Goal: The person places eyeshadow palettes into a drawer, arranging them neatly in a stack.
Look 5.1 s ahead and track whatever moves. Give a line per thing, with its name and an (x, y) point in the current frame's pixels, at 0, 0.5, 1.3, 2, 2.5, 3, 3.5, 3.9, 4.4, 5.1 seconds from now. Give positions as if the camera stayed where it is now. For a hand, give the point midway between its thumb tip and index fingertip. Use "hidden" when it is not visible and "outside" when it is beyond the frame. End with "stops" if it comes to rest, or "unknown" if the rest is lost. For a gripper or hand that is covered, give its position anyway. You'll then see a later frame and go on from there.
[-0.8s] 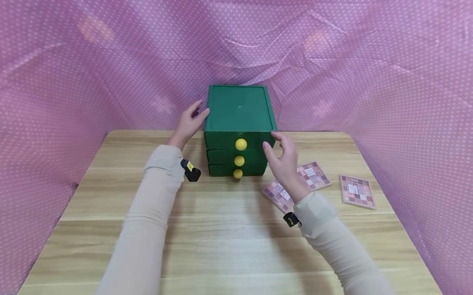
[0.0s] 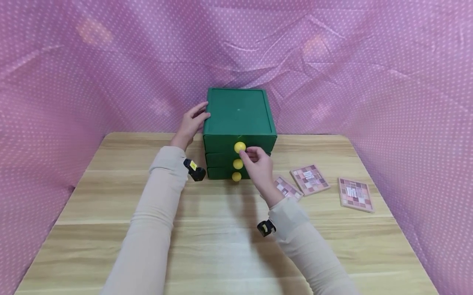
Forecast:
green drawer with yellow knob: (239, 143) (240, 143) (240, 147) (241, 152) (242, 158) (242, 161) (242, 163) (241, 167) (242, 171) (243, 173)
right hand: (240, 151) (236, 148) (236, 153) (237, 162) (238, 170) (239, 176) (239, 182) (239, 190) (240, 197) (240, 203)

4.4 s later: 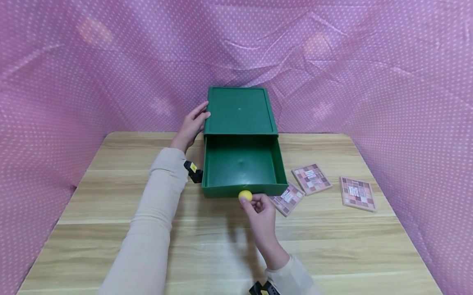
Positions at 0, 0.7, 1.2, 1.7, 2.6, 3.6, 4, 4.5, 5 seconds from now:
right hand: (242, 197) (242, 203) (242, 205) (248, 210) (287, 206) (340, 184) (348, 187) (353, 193) (354, 200)

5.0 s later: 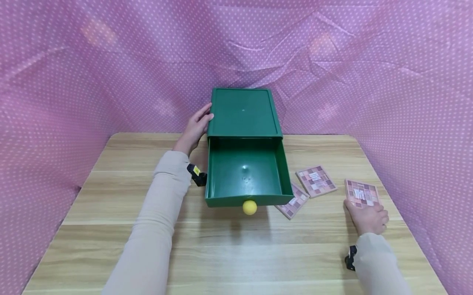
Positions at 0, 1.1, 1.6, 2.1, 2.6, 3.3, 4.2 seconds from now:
pink square eyeshadow palette: (363, 196) (359, 194) (356, 187) (352, 174) (348, 159) (329, 145) (294, 144)
right hand: (360, 205) (357, 203) (357, 195) (354, 181) (348, 170) (335, 155) (304, 152)

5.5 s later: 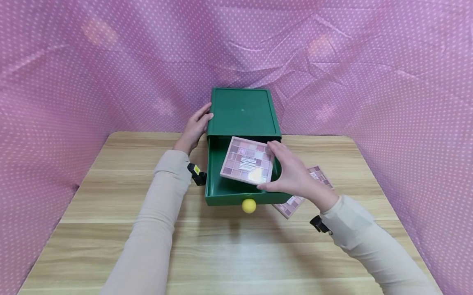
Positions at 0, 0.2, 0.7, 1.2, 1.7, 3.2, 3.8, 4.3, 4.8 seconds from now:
pink square eyeshadow palette: (248, 161) (246, 165) (238, 171) (232, 175) (231, 177) stops
right hand: (259, 164) (257, 167) (249, 169) (242, 172) (240, 175) (243, 170) (258, 153) (282, 147) (307, 143)

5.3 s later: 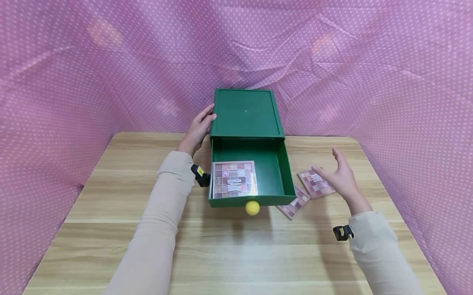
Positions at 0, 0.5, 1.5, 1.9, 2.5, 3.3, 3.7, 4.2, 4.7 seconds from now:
pink square eyeshadow palette: (317, 183) (317, 183) (315, 181) (314, 181) (314, 181) (315, 180) (316, 181) (316, 180) (314, 171)
right hand: (320, 157) (324, 176) (317, 189) (317, 190) (318, 190) (318, 192) (321, 190) (322, 186) (325, 178)

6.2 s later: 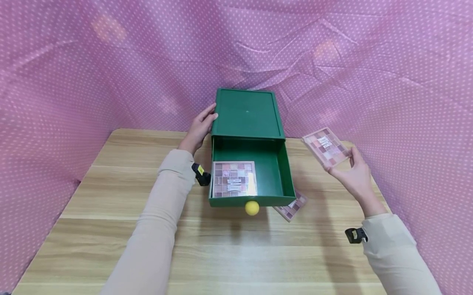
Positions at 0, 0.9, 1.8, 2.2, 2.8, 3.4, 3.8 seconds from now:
pink square eyeshadow palette: (327, 148) (304, 143) (261, 151) (249, 159) (242, 168) (238, 171) (237, 173)
right hand: (331, 158) (317, 151) (275, 155) (264, 160) (256, 165) (249, 169) (248, 171)

